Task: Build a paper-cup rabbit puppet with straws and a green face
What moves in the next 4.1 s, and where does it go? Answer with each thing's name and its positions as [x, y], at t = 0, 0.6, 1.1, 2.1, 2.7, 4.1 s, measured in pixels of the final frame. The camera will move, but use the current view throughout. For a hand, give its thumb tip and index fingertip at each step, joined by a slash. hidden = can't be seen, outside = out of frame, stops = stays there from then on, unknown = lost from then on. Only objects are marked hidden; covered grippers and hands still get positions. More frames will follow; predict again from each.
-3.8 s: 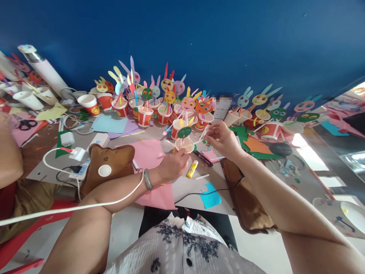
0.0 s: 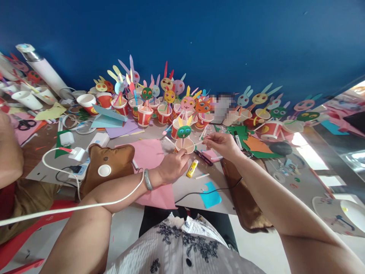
left hand: [187, 162]/[188, 159] [188, 162]/[188, 158] [188, 162]/[188, 159] [201, 183]/[205, 192] [211, 198]/[194, 202] [206, 169]/[209, 172]
right hand: [203, 141]/[204, 141] [205, 137]/[206, 140] [207, 137]/[205, 138] [218, 203]/[213, 199] [205, 199]/[207, 198] [208, 199]/[202, 211]

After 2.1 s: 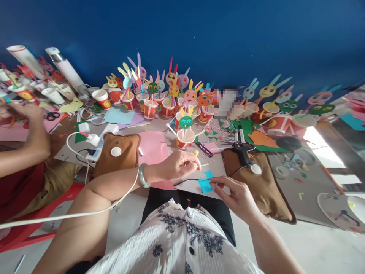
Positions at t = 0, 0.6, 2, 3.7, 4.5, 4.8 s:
green-faced paper-cup rabbit puppet: [185, 133] [185, 133] [186, 130] [186, 133] [194, 133] [194, 133]
left hand: [196, 164]/[200, 172] [205, 178]/[190, 183] [199, 151]/[203, 154] [179, 190]/[181, 174] [176, 188]/[171, 169] [165, 181]/[168, 167]
right hand: [212, 185]/[209, 182] [200, 180]/[203, 180] [203, 182]/[198, 192] [158, 210]/[152, 205] [198, 134]/[200, 135] [200, 138]/[201, 141]

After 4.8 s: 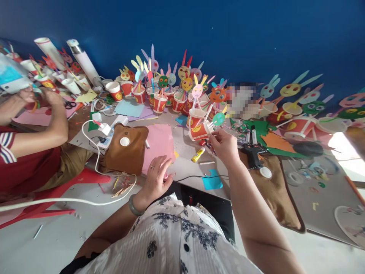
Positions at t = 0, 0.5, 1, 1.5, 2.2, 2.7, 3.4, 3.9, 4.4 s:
green-faced paper-cup rabbit puppet: [202, 129] [194, 129] stops
large pink paper sheet: [159, 148] [159, 148] [159, 148] [162, 148] [159, 146] [151, 146] [143, 144] stops
left hand: [169, 173]/[173, 160] [173, 170]/[170, 173] [169, 166]/[167, 164] [160, 167]/[157, 169] [160, 166]/[156, 168] [152, 161]/[149, 164] [142, 161]/[141, 164] unknown
right hand: [208, 135]/[209, 138] [196, 142]/[196, 144] [197, 142]/[197, 138] [201, 145]/[201, 132] [165, 159]/[165, 148] [154, 184]/[149, 159] [165, 176]/[160, 173] [157, 187]/[153, 176] [156, 194]/[157, 168]

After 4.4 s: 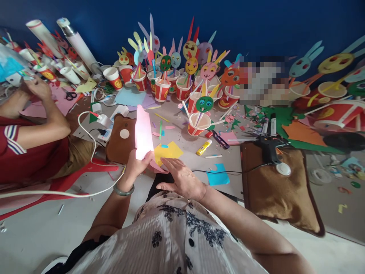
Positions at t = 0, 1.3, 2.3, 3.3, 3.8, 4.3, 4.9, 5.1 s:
large pink paper sheet: [144, 135] [137, 135] hidden [162, 142] [164, 148] stops
left hand: [152, 151]/[148, 155] [141, 151]/[136, 148] unknown
right hand: [156, 188]/[158, 161] [164, 184]/[170, 160] [156, 177]/[159, 155] [180, 185]/[178, 167] [195, 189]/[190, 181] [210, 183]/[206, 184] [231, 171]/[227, 167] [232, 165]/[228, 161]

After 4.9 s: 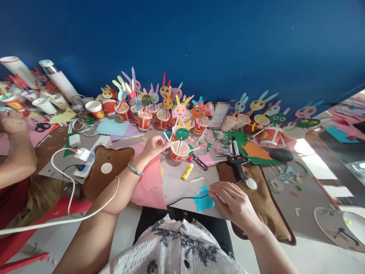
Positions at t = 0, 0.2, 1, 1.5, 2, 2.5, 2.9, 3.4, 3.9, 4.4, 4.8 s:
green-faced paper-cup rabbit puppet: [180, 147] [180, 146] [159, 127] [142, 117] [141, 116] [132, 114] [127, 112] [129, 112] stops
pink-faced paper-cup rabbit puppet: [180, 123] [180, 123] [180, 123] [177, 129] [189, 109] [162, 125] [158, 123] [158, 123] [156, 122] stops
left hand: [172, 142]/[161, 146] [176, 146]/[165, 150] [152, 130]/[147, 138] [136, 119]/[133, 131] [135, 118]/[132, 131] [127, 119]/[126, 129] [122, 119]/[122, 129] [124, 119]/[124, 129] stops
right hand: [212, 194]/[208, 191] [212, 188]/[208, 185] [205, 168]/[202, 167] [185, 139]/[184, 134] [193, 125]/[195, 124] [167, 135]/[169, 136] [161, 133]/[163, 134] [161, 132]/[163, 131] [168, 139]/[172, 137] [165, 136]/[169, 134] [159, 129]/[162, 128]

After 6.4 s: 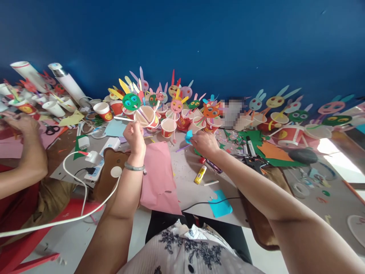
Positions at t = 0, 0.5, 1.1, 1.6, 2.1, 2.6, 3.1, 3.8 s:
small blue paper square: [189, 137] [183, 175] stops
small pink paper piece: hidden [220, 161] [220, 161] [220, 161] [221, 166] [219, 167] [218, 158] [204, 157]
green paper circle: hidden [200, 150] [199, 145] [203, 142] stops
right hand: [190, 141]/[193, 143] [199, 174]/[199, 170] [203, 147]/[205, 149] [225, 147]/[222, 149] [224, 159]/[225, 165] [218, 163]/[218, 161] [223, 154]/[221, 156] [212, 161]/[211, 161]

